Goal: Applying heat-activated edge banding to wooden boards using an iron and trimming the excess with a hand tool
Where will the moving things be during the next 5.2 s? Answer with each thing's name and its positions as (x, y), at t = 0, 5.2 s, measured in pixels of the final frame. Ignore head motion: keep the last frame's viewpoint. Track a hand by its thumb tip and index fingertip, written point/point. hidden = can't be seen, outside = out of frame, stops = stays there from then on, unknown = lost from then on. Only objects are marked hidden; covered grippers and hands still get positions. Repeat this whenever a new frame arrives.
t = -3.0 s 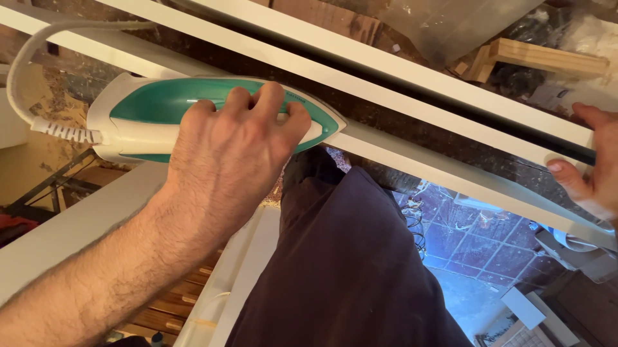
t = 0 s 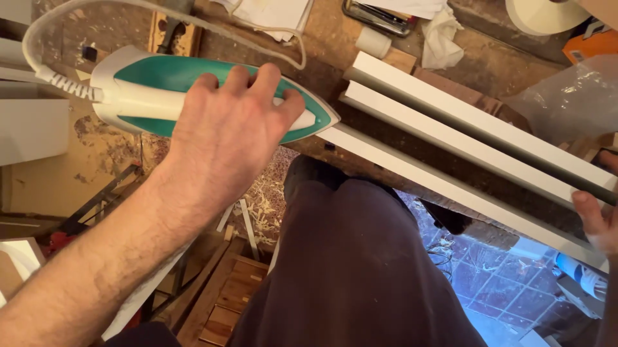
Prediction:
white and teal clothes iron: (208, 99) outside
wide chisel with dark wooden handle: (174, 21) (203, 62)
left hand: (257, 119)/(280, 103) (193, 101)/(174, 99)
right hand: (579, 192)/(606, 155) (566, 174)/(566, 169)

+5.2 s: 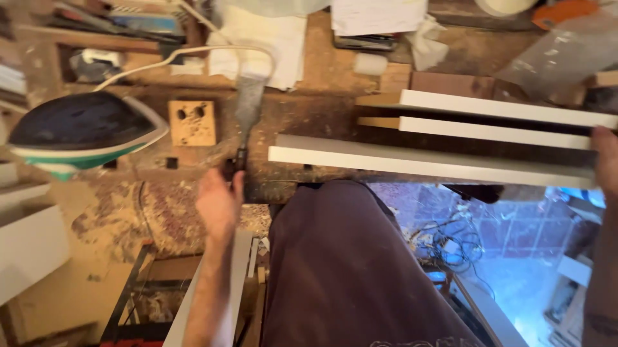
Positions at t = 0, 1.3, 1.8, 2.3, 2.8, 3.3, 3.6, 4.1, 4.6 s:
wooden block with drilled holes: (193, 123) (192, 119) (188, 124) (198, 119) (237, 168) (240, 167) (243, 170) (262, 173) (338, 176)
wide chisel with dark wooden handle: (244, 135) (246, 121) stops
long white laminated board: (435, 164) (435, 164) (435, 164) (435, 164) (403, 156) (400, 157) (395, 159) (404, 159) (466, 155)
left hand: (240, 172)/(220, 176) (230, 124)/(197, 91) (203, 122)/(195, 95) (219, 149)/(177, 68) (262, 212)/(265, 117) (261, 213)/(275, 123) (259, 214)/(275, 124) (282, 213)/(299, 131) (361, 212)/(387, 134)
right hand: (602, 127)/(596, 121) (589, 117)/outside unknown

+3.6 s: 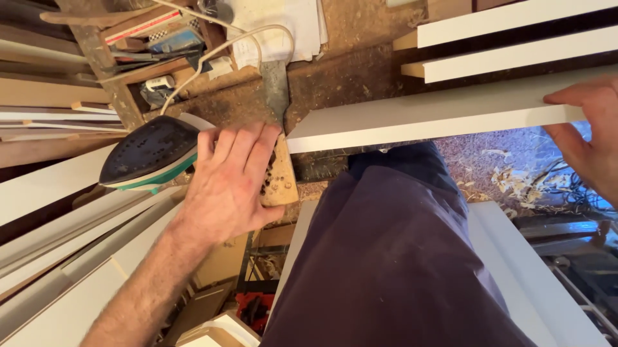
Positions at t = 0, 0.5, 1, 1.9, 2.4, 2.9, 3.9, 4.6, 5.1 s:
wooden block with drilled holes: (267, 171) (286, 171) (369, 158) outside outside outside outside outside outside
long white laminated board: (454, 116) (464, 116) (560, 94) outside outside outside outside outside outside
left hand: (286, 215)/(272, 126) (308, 212)/(298, 127) (398, 199)/(411, 101) outside outside outside unknown
right hand: (551, 120)/(557, 91) (551, 121)/(555, 90) (603, 78)/outside outside outside outside outside outside outside

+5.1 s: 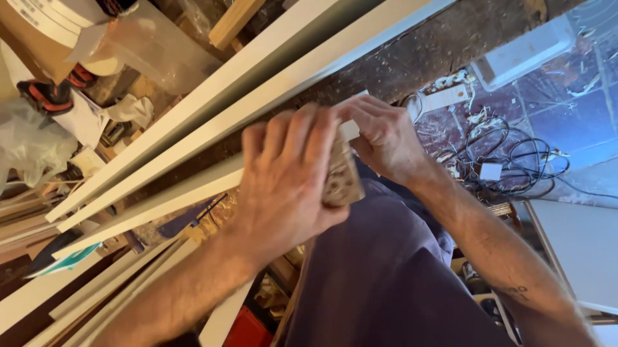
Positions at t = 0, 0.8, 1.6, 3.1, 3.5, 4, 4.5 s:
wooden block with drilled holes: (328, 171) (306, 186) (159, 242) (31, 290) (27, 283) (61, 264) (70, 244)
long white laminated board: (220, 180) (214, 185) (187, 196) (161, 202) (202, 184) (210, 177) (167, 198)
left hand: (351, 205)/(331, 111) (347, 211)/(306, 135) (191, 252)/(144, 212) (55, 293)/(19, 282) (38, 285)/(6, 273) (76, 267)/(54, 255) (81, 248)/(60, 228)
right hand: (365, 130)/(335, 118) (348, 129)/(330, 129) (254, 190)/(250, 173) (151, 222)/(139, 212) (193, 205)/(191, 192) (201, 190)/(200, 177) (149, 219)/(137, 208)

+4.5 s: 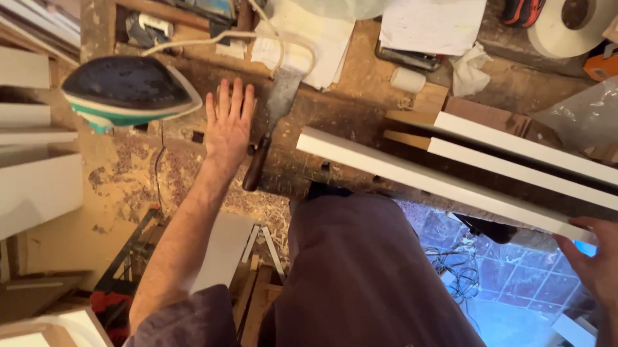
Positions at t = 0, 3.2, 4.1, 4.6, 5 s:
wooden block with drilled holes: (230, 118) (242, 96) stops
wide chisel with dark wooden handle: (270, 127) (270, 127) (262, 130) (261, 185) (288, 168)
long white laminated board: (454, 191) (472, 188) (472, 188) (483, 182) (490, 182)
right hand: (561, 237)/(576, 223) outside (391, 266)/(395, 243) (338, 168)/(340, 130) (327, 142)/(329, 119)

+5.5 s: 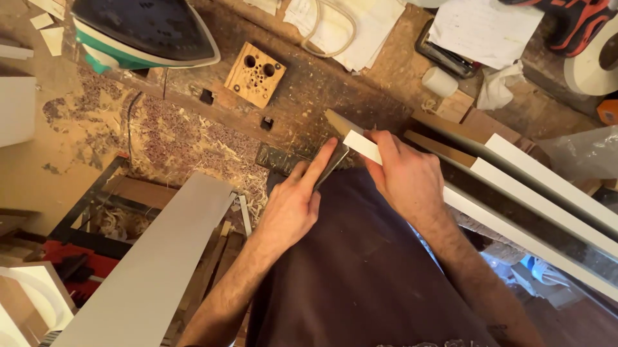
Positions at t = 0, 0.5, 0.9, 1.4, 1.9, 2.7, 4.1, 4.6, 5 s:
wide chisel with dark wooden handle: (321, 177) (325, 176) (332, 179) (321, 181) (352, 213) (463, 265) (286, 164) (287, 154) (289, 151)
long white laminated board: (488, 220) (483, 215) (489, 219) (493, 214) (501, 216) (480, 212) (458, 229) (460, 228) (467, 227)
left hand: (315, 192)/(333, 141) (322, 191)/(339, 134) (326, 192)/(342, 135) (335, 183)/(330, 131) (356, 219)/(335, 179) (459, 233)/(407, 191) (339, 198)/(353, 177) (336, 195)/(354, 182) (346, 187)/(363, 174)
right hand: (367, 159)/(373, 140) (370, 159)/(375, 139) (371, 161)/(377, 140) (371, 157)/(379, 133) (399, 186)/(395, 147) (429, 200)/(418, 185) (416, 230)/(394, 205) (401, 228)/(390, 208) (403, 223)/(395, 202)

